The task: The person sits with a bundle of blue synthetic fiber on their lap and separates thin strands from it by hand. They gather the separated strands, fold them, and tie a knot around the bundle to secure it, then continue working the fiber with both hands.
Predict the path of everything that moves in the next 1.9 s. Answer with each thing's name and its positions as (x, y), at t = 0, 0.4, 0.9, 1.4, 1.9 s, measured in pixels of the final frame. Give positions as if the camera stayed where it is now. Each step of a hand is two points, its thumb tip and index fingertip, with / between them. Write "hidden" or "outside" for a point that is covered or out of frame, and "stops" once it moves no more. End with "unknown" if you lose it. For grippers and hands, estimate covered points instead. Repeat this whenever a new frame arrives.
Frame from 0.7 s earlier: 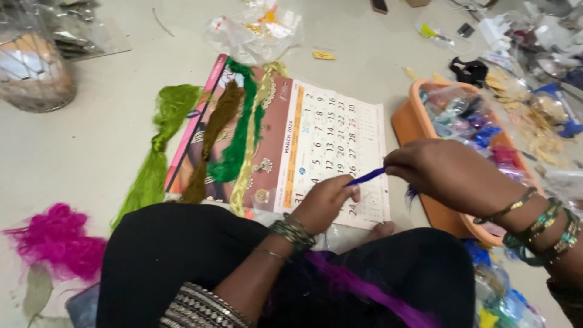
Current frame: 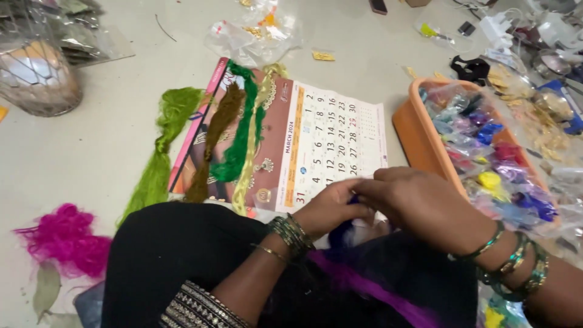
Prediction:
blue fiber bundle: (351, 205) (353, 187) (321, 192) (318, 173) (318, 163)
left hand: (370, 211)/(379, 186) (337, 193)/(335, 210) (320, 181)/(331, 190) (311, 161)/(329, 181) (309, 162)/(318, 170)
right hand: (374, 207)/(357, 191) (408, 176)/(404, 169) (365, 268)/(350, 235) (330, 162)/(328, 157) (330, 170)/(316, 173)

